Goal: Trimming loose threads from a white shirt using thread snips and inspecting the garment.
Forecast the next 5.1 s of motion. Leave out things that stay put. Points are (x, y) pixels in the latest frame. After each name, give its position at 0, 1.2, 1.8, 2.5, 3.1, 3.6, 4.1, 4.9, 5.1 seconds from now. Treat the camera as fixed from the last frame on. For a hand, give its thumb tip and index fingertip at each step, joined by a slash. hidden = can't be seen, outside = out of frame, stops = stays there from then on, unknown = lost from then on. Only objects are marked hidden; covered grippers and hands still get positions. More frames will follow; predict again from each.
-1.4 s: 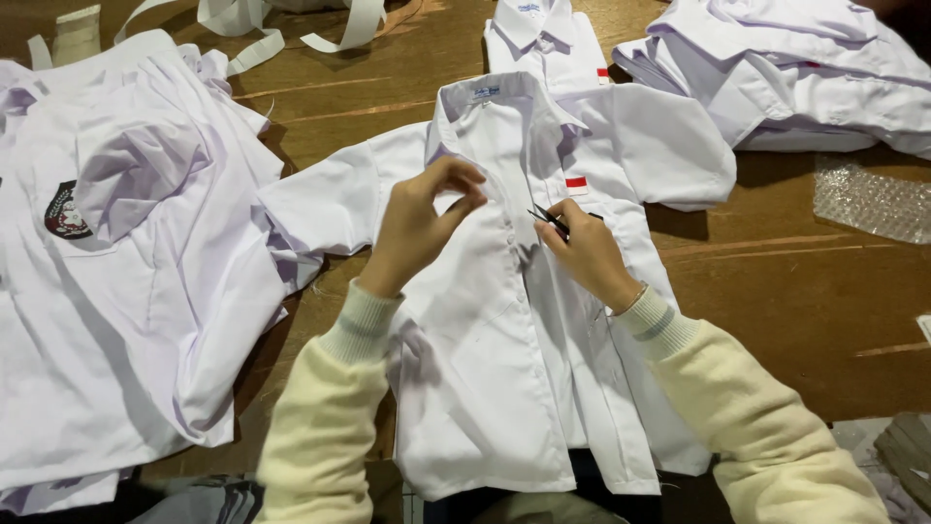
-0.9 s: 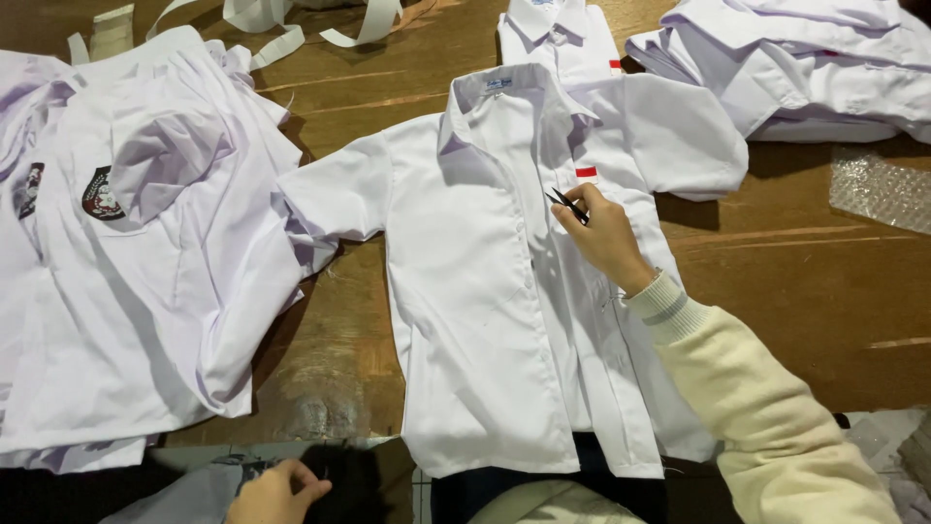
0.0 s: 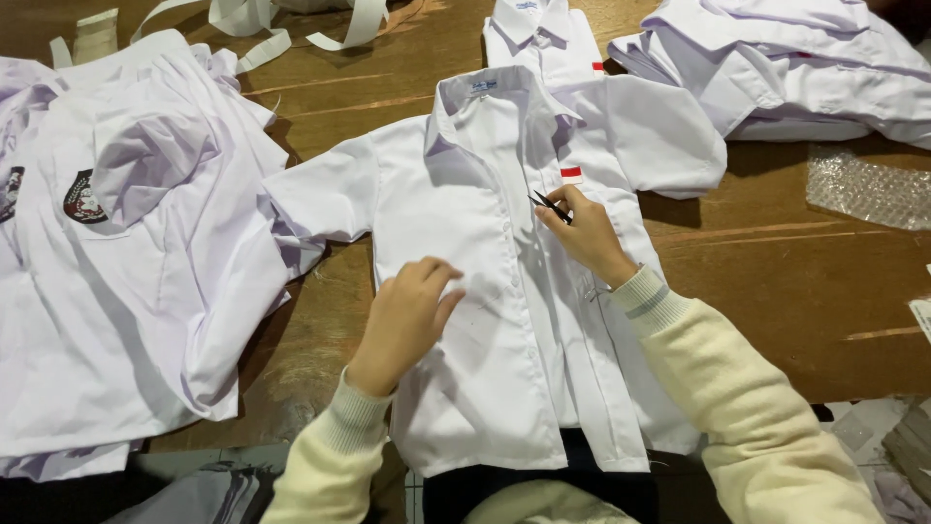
black and purple thread snips: (557, 210) (556, 215) (560, 231) (548, 269) (539, 283) (531, 285) (532, 284) (558, 250) (566, 245)
left hand: (463, 294)/(460, 277) (437, 318)/(432, 330) (518, 295)/(503, 283) (508, 283)/(504, 280) (510, 284)/(507, 281) (511, 285)/(506, 280) (510, 284)/(507, 282) (491, 266)/(490, 264) (414, 350)/(409, 355)
right hand: (542, 210)/(549, 204) (540, 219)/(547, 211) (543, 236)/(548, 222) (540, 280)/(542, 265) (538, 289)/(544, 278) (535, 289)/(543, 284) (536, 286)/(544, 283) (548, 259)/(557, 244) (552, 251)/(567, 244)

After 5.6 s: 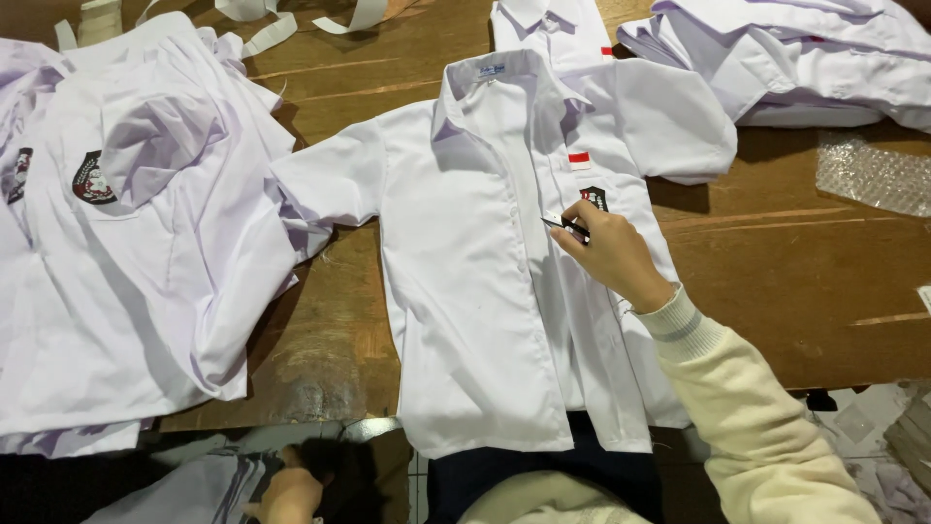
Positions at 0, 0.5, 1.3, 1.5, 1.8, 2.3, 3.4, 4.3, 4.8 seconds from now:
black and purple thread snips: (572, 227) (572, 229) (557, 266) (553, 269) (552, 269) (556, 258) (568, 253) (568, 290) (568, 291)
left hand: (330, 475)/(284, 451) (435, 493)/(422, 505) (501, 222)/(496, 193) (494, 198)/(489, 167) (490, 186)/(485, 157) (481, 184)/(477, 155) (544, 296)/(540, 292) (539, 287)/(533, 283) (541, 289)/(535, 284)
right hand: (557, 233)/(571, 232) (554, 232)/(566, 232) (551, 297)/(553, 282) (547, 305)/(549, 284) (545, 305)/(548, 280) (541, 298)/(546, 270) (549, 279)/(557, 260) (558, 309)/(555, 289) (553, 306)/(552, 291)

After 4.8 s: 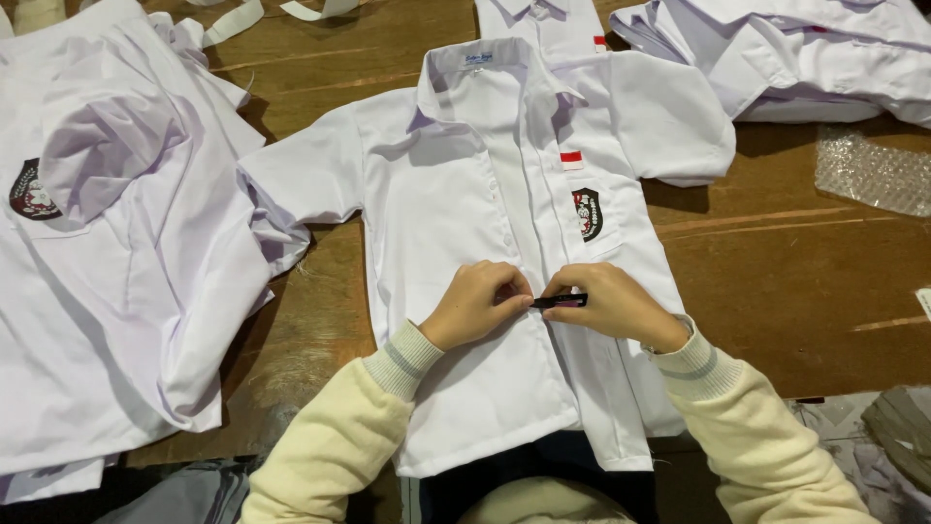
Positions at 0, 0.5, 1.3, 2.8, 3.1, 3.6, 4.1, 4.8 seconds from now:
black and purple thread snips: (561, 301) (562, 300) (562, 302) (588, 368) (574, 394) (542, 463) (505, 477) (527, 446)
left hand: (533, 299)/(527, 294) (530, 299)/(526, 293) (530, 297)/(526, 294) (327, 448)/(328, 392) (434, 141)/(434, 122) (441, 97)/(440, 74) (433, 117)/(428, 88) (419, 118)/(385, 86)
right hand: (546, 317)/(544, 301) (548, 316)/(547, 302) (549, 319)/(546, 303) (558, 396)/(588, 363) (541, 410)/(572, 384) (557, 445)/(545, 445) (503, 461)/(495, 460) (498, 457)/(515, 434)

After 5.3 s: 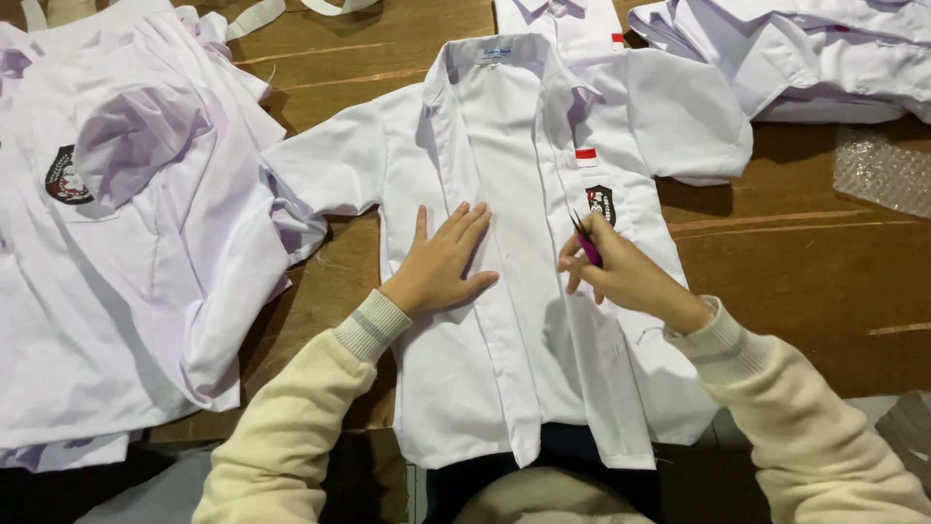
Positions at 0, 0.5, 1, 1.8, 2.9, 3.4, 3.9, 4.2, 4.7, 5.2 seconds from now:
black and purple thread snips: (586, 243) (498, 206) (563, 187) (606, 207) (532, 396) (564, 339) (580, 302) (584, 282) (556, 198) (543, 184)
left hand: (500, 276)/(489, 214) (501, 284)/(467, 194) (499, 282)/(477, 199) (507, 262)/(499, 257) (474, 447)/(480, 439) (302, 505)/(312, 496) (277, 487)/(280, 473) (308, 488)/(307, 516) (420, 162)/(417, 134) (436, 110)/(422, 103)
right hand: (563, 264)/(569, 245) (484, 243)/(497, 210) (529, 212)/(550, 188) (566, 213)/(593, 200) (485, 422)/(525, 403) (526, 356)/(556, 348) (554, 310)/(569, 298) (567, 289)/(561, 269) (545, 206)/(539, 175) (531, 188)/(528, 167)

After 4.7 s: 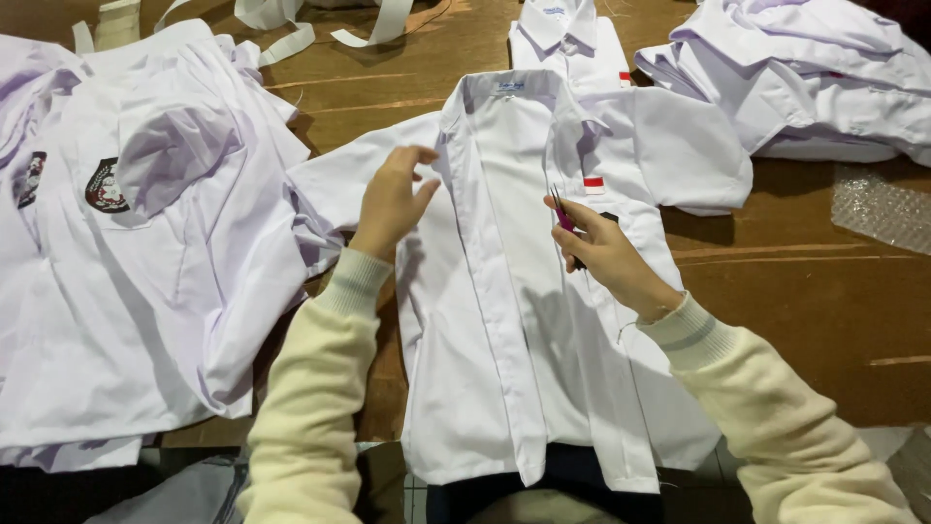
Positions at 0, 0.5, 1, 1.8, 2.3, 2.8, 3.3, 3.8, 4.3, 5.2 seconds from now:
black and purple thread snips: (564, 223) (551, 206) (518, 159) (469, 139) (465, 138) (460, 138) (458, 137) (458, 137) (458, 136) (519, 119)
left hand: (436, 184)/(434, 158) (451, 137)/(439, 129) (450, 137)/(443, 131) (443, 138)/(438, 133) (443, 139)/(438, 134) (444, 140)/(438, 135) (444, 141)/(438, 136) (446, 142)/(439, 136) (447, 144)/(439, 137) (387, 148)/(399, 144)
right hand: (554, 230)/(548, 200) (540, 213)/(537, 192) (506, 173)/(512, 150) (476, 154)/(469, 133) (475, 154)/(468, 134) (472, 149)/(465, 132) (471, 145)/(466, 135) (472, 141)/(469, 137) (474, 141)/(468, 139) (523, 123)/(518, 117)

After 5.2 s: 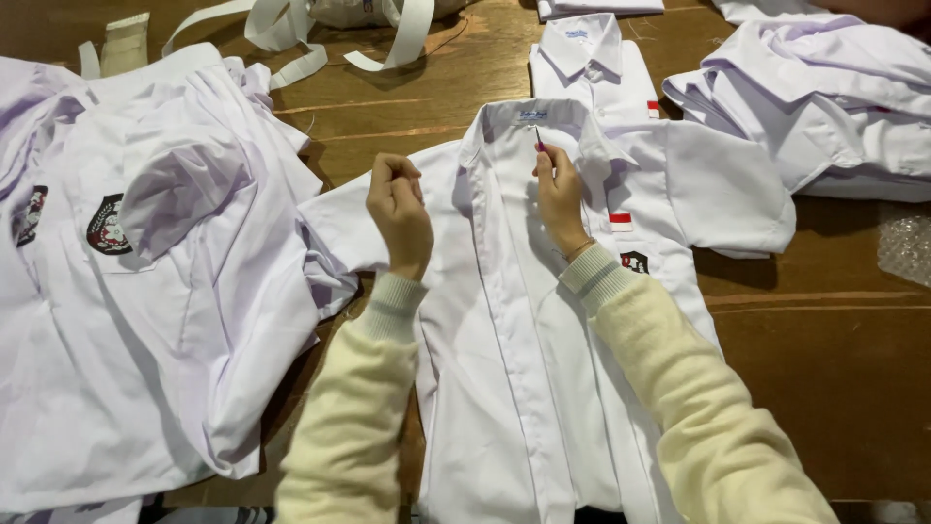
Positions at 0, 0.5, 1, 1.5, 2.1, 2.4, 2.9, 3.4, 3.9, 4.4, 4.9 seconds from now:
black and purple thread snips: (541, 150) (553, 149) (576, 162) (583, 394) (597, 479) (668, 484) (797, 311) (811, 305) (831, 336) stops
right hand: (544, 152)/(538, 145) (559, 149)/(545, 157) (563, 155)/(559, 163) (545, 411)/(556, 378) (582, 485)/(577, 465) (645, 478)/(648, 467) (785, 320)/(810, 313) (799, 307)/(829, 305) (699, 378)/(718, 365) (713, 403)/(735, 354) (453, 306)/(442, 283)

